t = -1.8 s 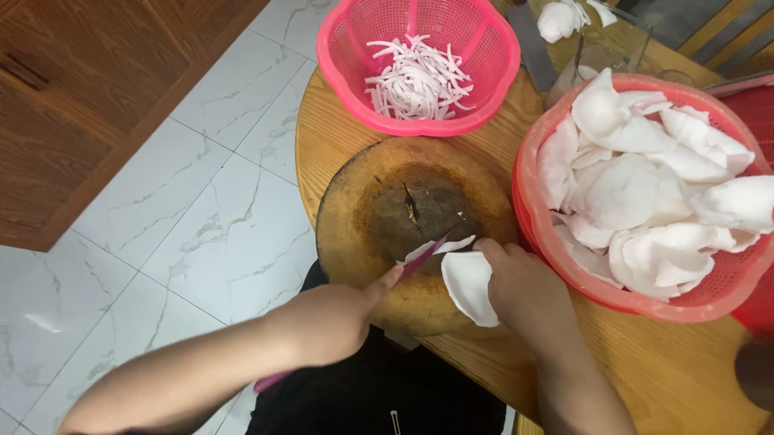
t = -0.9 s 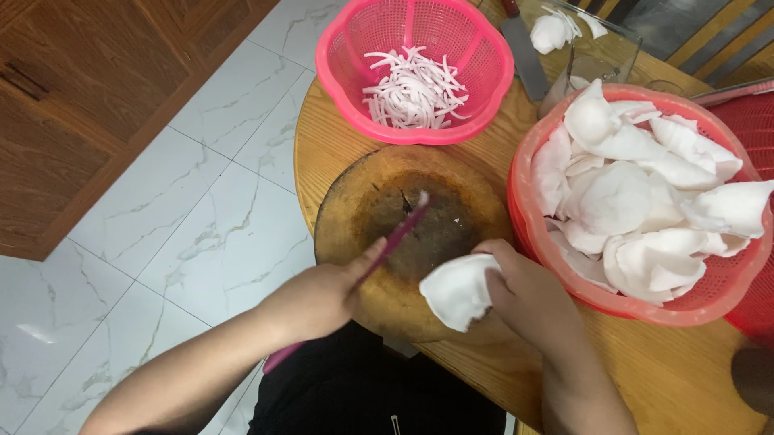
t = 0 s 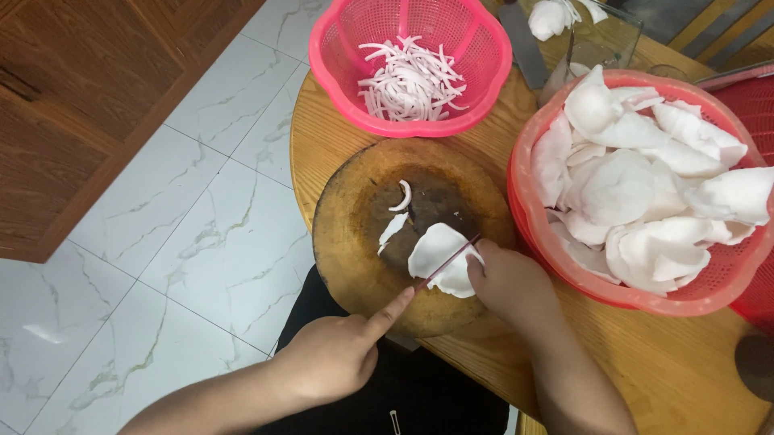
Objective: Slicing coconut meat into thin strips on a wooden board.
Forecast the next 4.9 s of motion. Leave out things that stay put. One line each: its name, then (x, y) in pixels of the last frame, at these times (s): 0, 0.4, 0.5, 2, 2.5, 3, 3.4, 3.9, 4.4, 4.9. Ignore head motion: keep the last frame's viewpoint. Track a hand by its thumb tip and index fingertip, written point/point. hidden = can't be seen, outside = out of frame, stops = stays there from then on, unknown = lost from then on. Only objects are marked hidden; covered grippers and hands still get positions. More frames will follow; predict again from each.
purple knife: (399, 302) (400, 303) (404, 299) (398, 297) (391, 301) (410, 280) (390, 279) (402, 296) (414, 284) (401, 267)
left hand: (367, 347)/(410, 288) (380, 341)/(419, 282) (387, 338)/(425, 276) (381, 329)/(421, 279) (368, 336)/(408, 291) (377, 316)/(429, 257) (372, 314)/(408, 256) (383, 335)/(417, 278) (386, 325)/(430, 262) (393, 300)/(416, 243)
right hand: (471, 259)/(480, 264) (471, 258)/(479, 264) (471, 260)/(479, 265) (458, 256)/(470, 253) (457, 260)/(478, 263) (457, 259)/(476, 256) (463, 256)/(483, 263) (464, 256)/(480, 262) (466, 256)/(476, 255) (459, 244)/(468, 248)

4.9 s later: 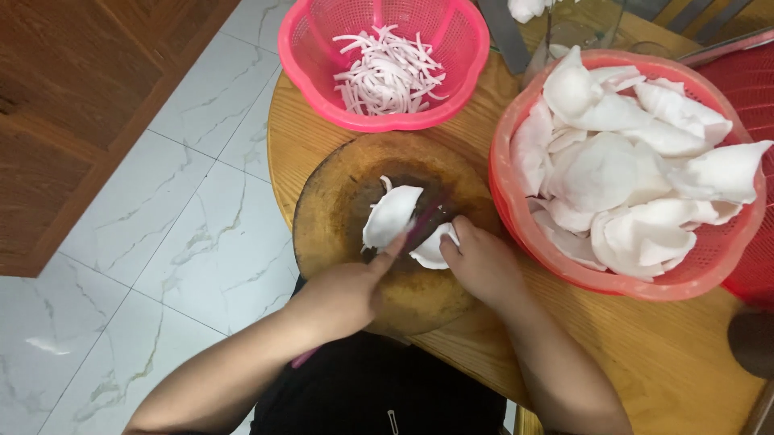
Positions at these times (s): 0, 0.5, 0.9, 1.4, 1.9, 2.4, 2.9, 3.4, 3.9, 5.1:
purple knife: (381, 266) (385, 283) (387, 281) (403, 260) (397, 281) (394, 288) (407, 272) (381, 272) (399, 285) (390, 276)
left hand: (373, 300)/(396, 240) (370, 319)/(405, 255) (369, 322)/(401, 257) (390, 291)/(415, 235) (380, 326)/(419, 254) (371, 329)/(408, 265) (380, 312)/(426, 246) (374, 305)/(398, 248) (376, 331)/(417, 263) (380, 310)/(407, 255)
right hand: (442, 238)/(453, 240) (442, 240)/(451, 237) (442, 243)/(452, 241) (443, 245)/(454, 246) (446, 243)/(460, 242) (448, 246)/(464, 245) (448, 247)/(463, 246) (446, 254)/(461, 240) (447, 246)/(460, 251) (447, 258)/(464, 241)

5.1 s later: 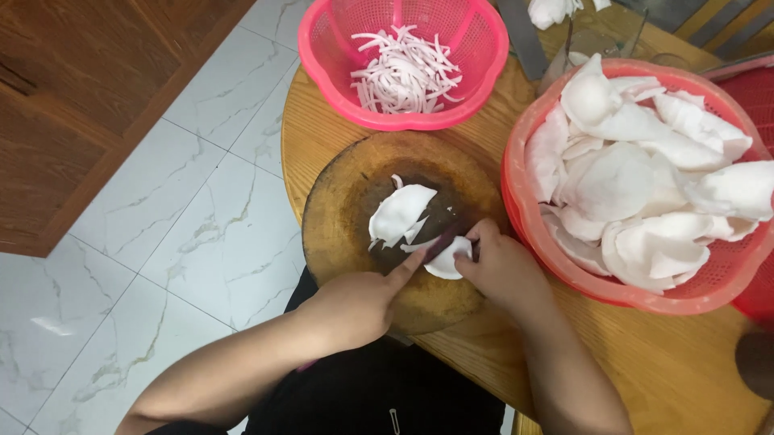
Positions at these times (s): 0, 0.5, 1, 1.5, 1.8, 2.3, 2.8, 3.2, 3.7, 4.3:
purple knife: (397, 274) (407, 286) (404, 287) (420, 269) (389, 262) (399, 281) (397, 272) (397, 278) (395, 278) (404, 262)
left hand: (386, 308)/(415, 255) (388, 330)/(423, 268) (384, 330)/(419, 268) (410, 295)/(436, 243) (384, 285)/(405, 236) (386, 309)/(416, 259) (377, 310)/(416, 245) (379, 313)/(415, 253) (382, 317)/(414, 255) (394, 289)/(416, 240)
right hand: (453, 260)/(472, 244) (458, 258)/(473, 254) (458, 260)/(474, 257) (451, 259)/(467, 252) (443, 252)/(458, 238) (449, 258)/(464, 243) (452, 246)/(469, 242) stops

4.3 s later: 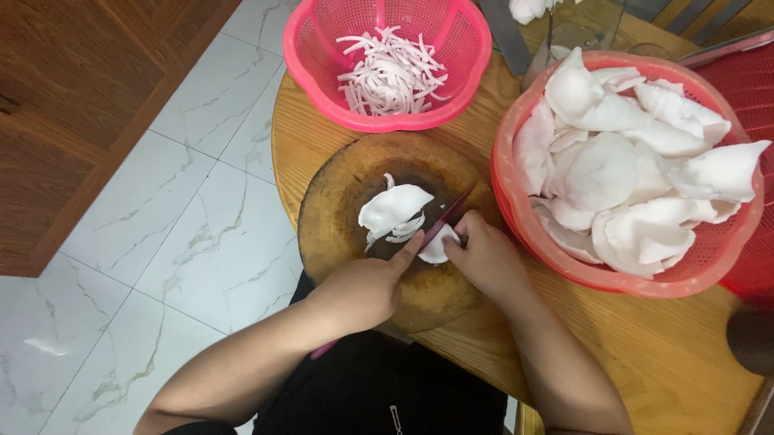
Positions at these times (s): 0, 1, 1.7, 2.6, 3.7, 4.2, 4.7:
purple knife: (402, 260) (397, 276) (410, 268) (405, 280) (394, 272) (406, 282) (412, 272)
left hand: (393, 287)/(411, 238) (380, 315)/(411, 256) (379, 308)/(423, 245) (384, 327)/(419, 261) (386, 304)/(403, 252) (387, 330)/(419, 261) (396, 320)/(431, 242)

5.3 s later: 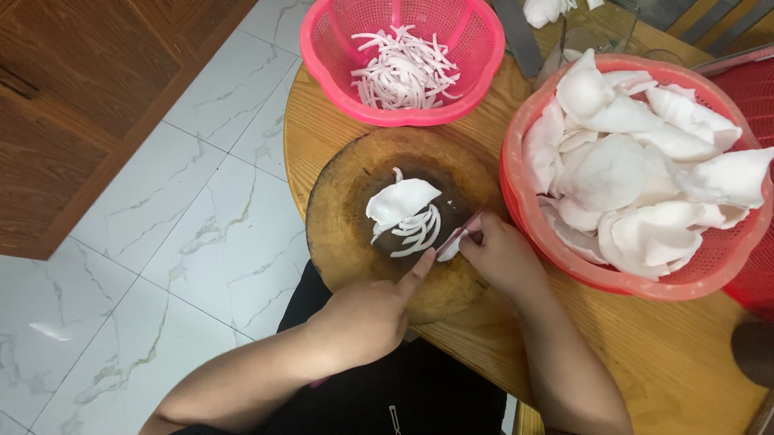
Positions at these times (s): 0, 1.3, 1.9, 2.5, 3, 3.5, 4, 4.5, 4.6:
purple knife: (414, 272) (407, 271) (419, 286) (410, 284) (408, 282) (420, 265) (404, 254) (418, 255) (409, 249)
white coconut meat piece: (450, 248) (454, 251) (453, 255) (453, 247) (449, 249) (450, 248) (443, 233) hidden hidden
bunch of thin coconut strips: (417, 230) (420, 230) (422, 232) (422, 232) (422, 232) (422, 232) (434, 236) (439, 255) (443, 242)
left hand: (399, 316)/(430, 249) (396, 304)/(415, 253) (406, 326)/(432, 256) (396, 322)/(427, 259) (384, 324)/(424, 264) (402, 304)/(431, 255) (390, 274)/(411, 224) (405, 279)/(421, 222) (399, 269)/(405, 210)
right hand: (464, 240)/(468, 238) (461, 243)/(475, 244) (462, 257)/(463, 251) (451, 257)/(454, 261) (453, 260)/(455, 260) (452, 260)/(455, 255) (457, 240)/(454, 229) (449, 222)/(442, 205) (449, 221)/(444, 212)

